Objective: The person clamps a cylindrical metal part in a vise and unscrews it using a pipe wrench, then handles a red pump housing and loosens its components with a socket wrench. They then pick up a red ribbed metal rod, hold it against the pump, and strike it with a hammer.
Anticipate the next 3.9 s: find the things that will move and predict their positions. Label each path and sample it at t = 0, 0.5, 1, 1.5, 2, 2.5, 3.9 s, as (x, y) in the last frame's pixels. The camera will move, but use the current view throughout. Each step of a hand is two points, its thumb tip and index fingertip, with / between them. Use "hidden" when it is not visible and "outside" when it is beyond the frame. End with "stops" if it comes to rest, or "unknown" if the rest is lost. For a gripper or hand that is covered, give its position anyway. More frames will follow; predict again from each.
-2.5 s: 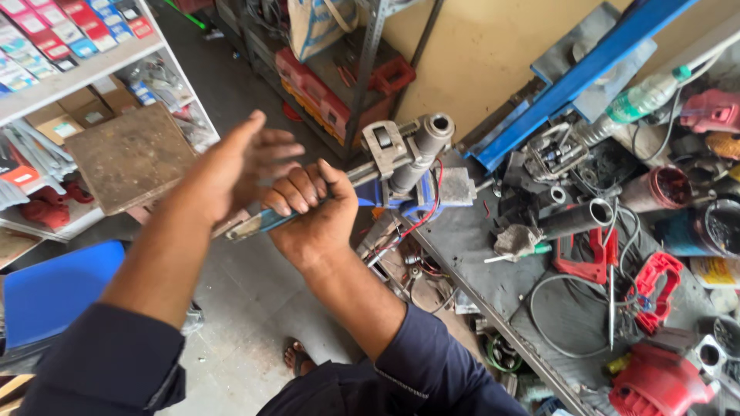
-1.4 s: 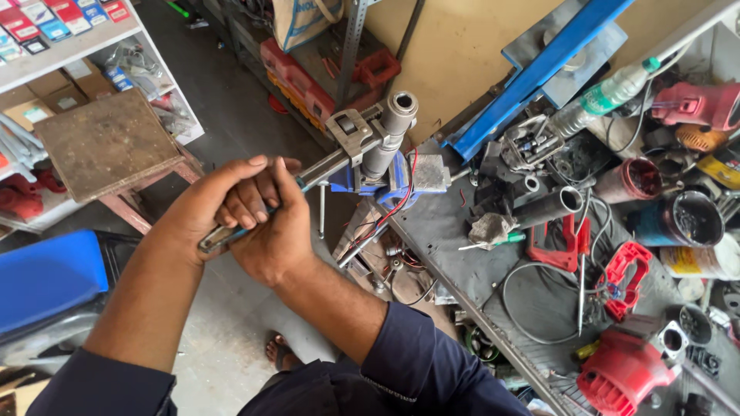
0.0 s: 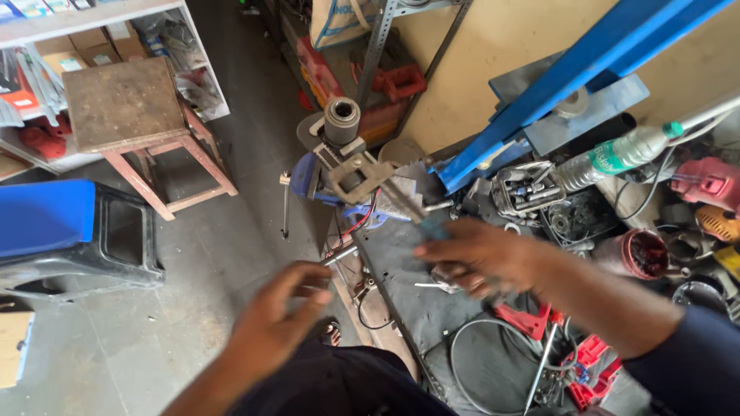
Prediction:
pipe wrench with blue handle: (399, 202) (416, 176) (414, 181) (407, 155) (408, 201) (325, 256) (261, 201)
stepped steel tool-holder sleeve: (341, 122) (341, 122) (340, 134) (340, 154) (343, 127) stops
left hand: (323, 299)/(323, 281) (235, 258)/(235, 245) (347, 144)/(360, 93) (361, 167)/(352, 128) (334, 150)/(334, 114) (238, 219)/(248, 206) (309, 157)/(326, 139)
right hand: (418, 252)/(449, 258) (452, 205)/(449, 169) (438, 175)/(435, 154) (416, 132)/(422, 125) (411, 202)/(416, 194) (323, 264)/(339, 260) (236, 207)/(213, 209)

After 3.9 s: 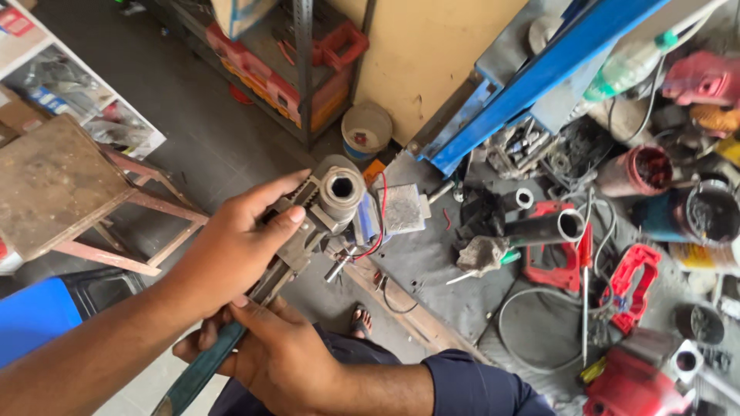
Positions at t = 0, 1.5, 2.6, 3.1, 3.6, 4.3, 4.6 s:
pipe wrench with blue handle: (268, 283) (241, 184) (344, 284) (419, 210) (411, 238) (403, 368) (437, 382)
stepped steel tool-holder sleeve: (339, 194) (342, 197) (337, 176) (339, 180) (350, 179) (345, 216) (326, 214)
left hand: (302, 215)/(309, 180) (166, 191)/(148, 177) (377, 371)/(383, 359) (526, 258)/(512, 242) (447, 377)/(453, 363) (325, 230)/(367, 191) (355, 230)/(349, 187)
right hand: (244, 300)/(220, 314) (416, 140)/(324, 153) (290, 110)/(306, 187) (357, 190)/(306, 163) (404, 255)/(410, 206) (386, 372)/(390, 337) (418, 372)/(432, 367)

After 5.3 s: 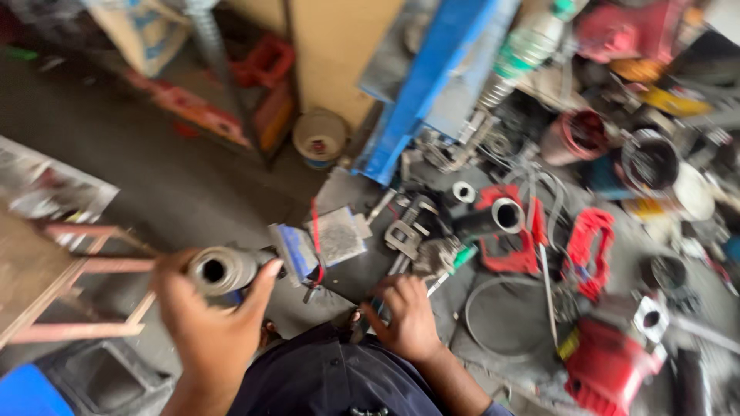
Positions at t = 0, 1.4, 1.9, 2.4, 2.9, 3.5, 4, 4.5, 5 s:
pipe wrench with blue handle: (398, 263) (380, 247) stops
stepped steel tool-holder sleeve: (222, 270) (252, 257) (248, 264) (253, 259) (275, 263) (223, 262) (236, 264) (188, 358) (195, 257)
left hand: (278, 268)/(214, 251) (267, 285)/(229, 227) (245, 303)/(246, 241) (279, 269)/(232, 220) (183, 328)/(227, 297) (32, 177)/(194, 90) (205, 324)/(169, 267) (238, 356)/(207, 303) (162, 248)/(166, 211)
right hand: (363, 305)/(373, 289) (287, 295)/(292, 282) (293, 298)/(300, 283) (286, 298)/(289, 255) (294, 152)/(260, 122) (343, 260)/(283, 182) (288, 233)/(269, 176) (294, 300)/(295, 247) (299, 302)/(301, 268)

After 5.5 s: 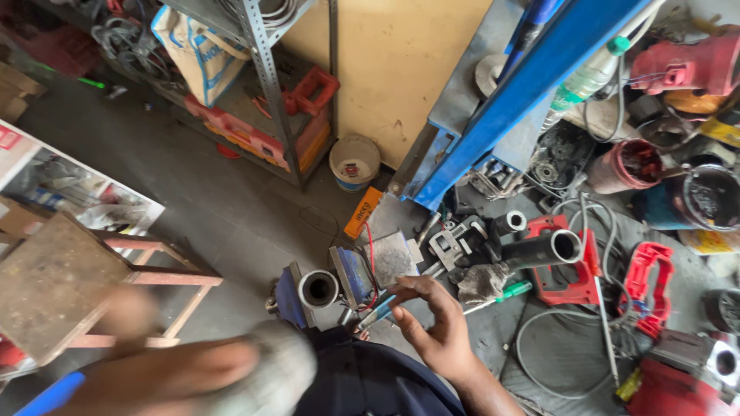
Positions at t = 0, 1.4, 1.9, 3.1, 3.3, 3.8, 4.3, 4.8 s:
stepped steel tool-holder sleeve: (254, 376) (254, 254) (378, 304) (435, 299) (454, 301) (447, 276) (441, 255) (441, 255)
small steel striker piston: hidden (305, 283) hidden (452, 284) stops
dirty grey rag: (482, 283) (482, 283) (482, 283) (482, 283) (494, 287) (511, 312) (463, 351) (221, 350)
left hand: (290, 361)/(195, 362) (253, 258)/(222, 211) (386, 323)/(356, 259) (445, 313)/(442, 272) (452, 319)/(459, 283) (456, 258)/(458, 257) (444, 366)/(457, 336) (203, 367)/(210, 344)
right hand: (393, 312)/(398, 281) (350, 326)/(361, 283) (404, 351)/(406, 320) (472, 321)/(492, 298) (501, 294)/(510, 286) (547, 328)/(550, 316) (473, 366)/(479, 341) (303, 338)/(325, 287)

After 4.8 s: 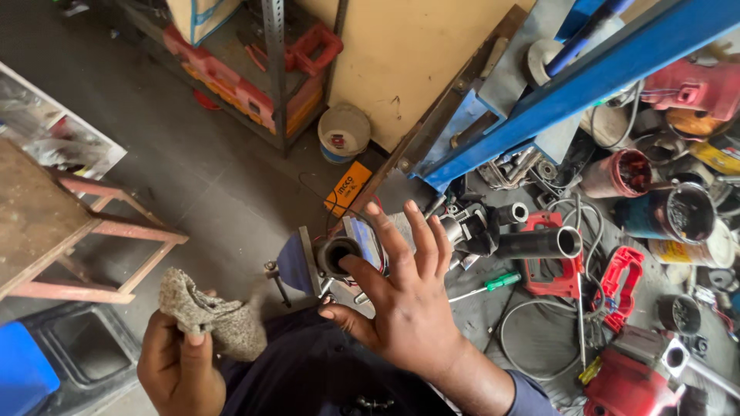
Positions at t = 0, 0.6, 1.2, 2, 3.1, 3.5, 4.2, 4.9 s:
long steel cylinder barrel: (339, 257) (339, 257) (339, 257) (339, 257) (336, 241) (342, 252) (450, 388) (575, 359)
dirty grey rag: (214, 314) (211, 303) (231, 310) (276, 317) (232, 210) (269, 322) (245, 312) (441, 364)
steel vise handle rod: (280, 287) (280, 287) (280, 287) (279, 295) (262, 225) (284, 320) (283, 366) hidden
left hand: (198, 330)/(203, 307) (189, 296)/(202, 288) (230, 287)/(242, 294) (280, 289)/(299, 284) (253, 207)/(264, 181) (273, 334)/(287, 315) (237, 323)/(266, 298) (466, 375)/(466, 356)
right hand: (321, 310)/(348, 260) (319, 280)/(340, 267) (453, 298)/(472, 278) (335, 329)/(385, 268) (305, 265)/(347, 177) (306, 268)/(354, 183) (426, 375)/(513, 326) (549, 348)/(656, 360)

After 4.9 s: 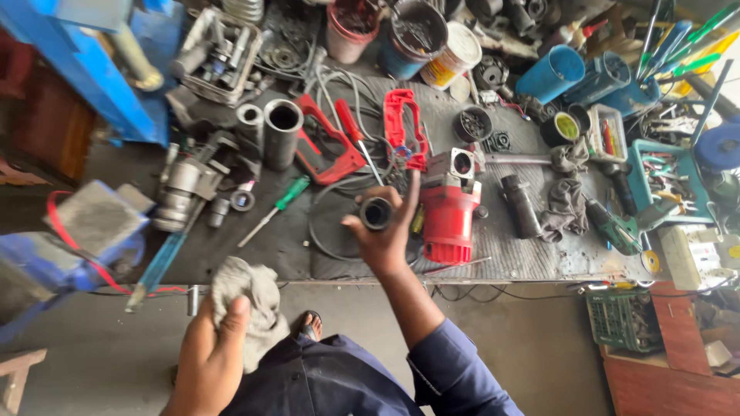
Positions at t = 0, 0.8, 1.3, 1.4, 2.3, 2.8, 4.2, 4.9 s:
long steel cylinder barrel: (376, 214) (307, 180) stops
dirty grey rag: (250, 303) (308, 282) (267, 185) (237, 209) stops
steel vise handle rod: hidden hidden hidden hidden hidden (28, 407) (28, 407) (64, 372)
red pump housing with metal flange: (449, 208) (449, 208) (449, 209) (449, 209) (320, 299) outside (6, 293) (4, 290)
left hand: (241, 300)/(252, 280) (269, 251)/(311, 227) (315, 231)/(284, 177) (346, 245)/(330, 193) (354, 370)/(348, 309) outside outside/(25, 408) (7, 411)/(37, 380)
right hand: (339, 220)/(417, 170) (355, 360)/(357, 303) (427, 229)/(483, 200) (435, 230)/(478, 206) (406, 344)/(441, 316) (274, 340)/(270, 278) (55, 373)/(89, 326) (51, 374)/(86, 326)

